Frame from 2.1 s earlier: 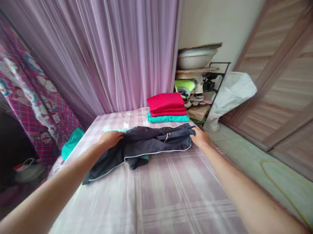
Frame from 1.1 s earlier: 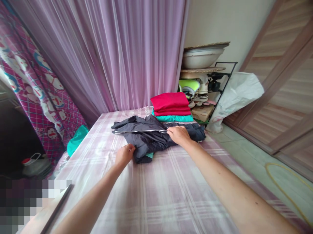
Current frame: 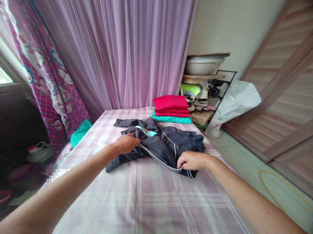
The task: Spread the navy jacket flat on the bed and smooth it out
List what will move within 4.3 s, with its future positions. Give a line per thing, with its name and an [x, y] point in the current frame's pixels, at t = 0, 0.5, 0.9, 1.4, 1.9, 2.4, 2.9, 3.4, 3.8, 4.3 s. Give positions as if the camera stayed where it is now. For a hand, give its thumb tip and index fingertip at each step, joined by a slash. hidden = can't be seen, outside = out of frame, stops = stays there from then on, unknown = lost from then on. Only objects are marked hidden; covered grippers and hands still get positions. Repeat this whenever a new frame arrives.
navy jacket with mint panels: [156, 146] [152, 157] [152, 157] [156, 141] [153, 150] [153, 151] [147, 140] [144, 144] [144, 142] [150, 144]
left hand: [137, 144]/[137, 149] [131, 139]/[128, 142] [135, 134]/[131, 135] [116, 115]/[119, 115] [120, 125]/[115, 131] [129, 133]/[128, 134] [118, 112]/[115, 114] [114, 140]/[111, 136] [102, 148]/[99, 149] [108, 152]/[104, 157]
right hand: [185, 168]/[177, 173] [168, 130]/[166, 129] [156, 132]/[160, 127] [180, 114]/[180, 117] [176, 117]/[181, 115] [173, 126]/[173, 126] [173, 108]/[174, 105] [181, 130]/[184, 126] [186, 142]/[189, 135] [186, 134]/[191, 132]

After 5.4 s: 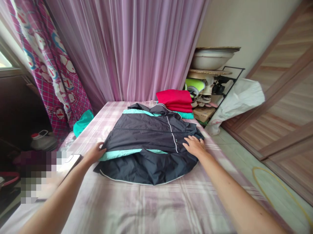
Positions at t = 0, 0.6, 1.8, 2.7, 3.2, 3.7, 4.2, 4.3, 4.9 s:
navy jacket with mint panels: [149, 138] [151, 138] [153, 131] [153, 137] [152, 137] [152, 138] [153, 138] [154, 137] [158, 137]
left hand: [106, 149]/[103, 144] [121, 155]/[122, 154] [131, 107]/[129, 107] [130, 162]/[134, 162] [136, 152]/[137, 146] [135, 154]/[134, 144] [135, 154]/[134, 145] [135, 154]/[134, 144] [153, 141]/[151, 135]
right hand: [184, 143]/[184, 139] [166, 159]/[162, 151] [170, 153]/[165, 149] [188, 161]/[189, 160] [165, 142]/[164, 134] [175, 139]/[178, 134] [185, 137]/[192, 136] [183, 133]/[191, 131] [178, 138]/[181, 134]

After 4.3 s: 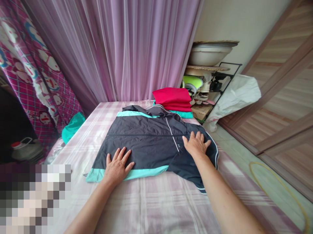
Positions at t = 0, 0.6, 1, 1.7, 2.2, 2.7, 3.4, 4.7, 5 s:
left hand: [133, 162]/[131, 151] [152, 146]/[149, 139] [133, 146]/[129, 138] [108, 136]/[106, 138] [106, 134]/[105, 137] [126, 135]/[122, 129] [125, 134]/[122, 128] [117, 162]/[116, 154] [66, 175]/[57, 171]
right hand: [184, 135]/[191, 132] [178, 140]/[180, 135] [178, 141]/[180, 135] [173, 138]/[174, 134] [170, 135]/[170, 131] [168, 123]/[169, 120] [175, 139]/[174, 133] [171, 154]/[169, 147] [171, 154]/[169, 147]

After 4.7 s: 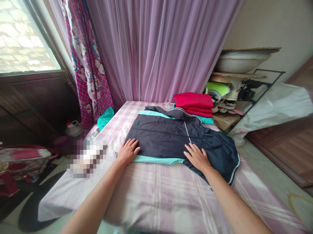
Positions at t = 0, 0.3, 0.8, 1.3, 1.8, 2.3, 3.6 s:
smartphone with shiny pale back: [90, 159] [87, 159] [94, 153] [116, 136] [130, 137] [118, 128] [92, 149]
left hand: [139, 147]/[138, 142] [105, 147]/[99, 143] [104, 151]/[94, 150] [114, 125]/[121, 129] [122, 128]/[136, 129] [122, 126]/[120, 128] [113, 141]/[109, 135]

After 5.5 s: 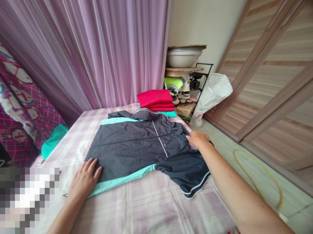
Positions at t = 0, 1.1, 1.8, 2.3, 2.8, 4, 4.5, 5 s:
left hand: [98, 169]/[95, 160] [100, 169]/[98, 160] [102, 168]/[99, 160] [101, 170]/[97, 161] [101, 171]/[97, 163] [96, 177]/[99, 176] stops
right hand: [185, 136]/[190, 136] [168, 138]/[170, 132] [161, 145]/[162, 139] [139, 158]/[139, 149] [139, 158]/[139, 149] [173, 161]/[172, 153] stops

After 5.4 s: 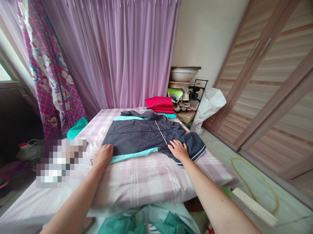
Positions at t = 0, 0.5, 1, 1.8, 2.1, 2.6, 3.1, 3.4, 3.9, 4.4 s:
left hand: [113, 147]/[114, 149] [112, 148]/[114, 147] [115, 147]/[114, 145] [140, 137]/[140, 132] stops
right hand: [169, 145]/[170, 142] [170, 145]/[170, 142] [169, 143]/[171, 144] [150, 134]/[151, 130] [151, 134]/[151, 131] [150, 134]/[151, 131] [151, 133]/[151, 130] [151, 134]/[151, 131] [151, 133]/[152, 131] [144, 125]/[144, 124]

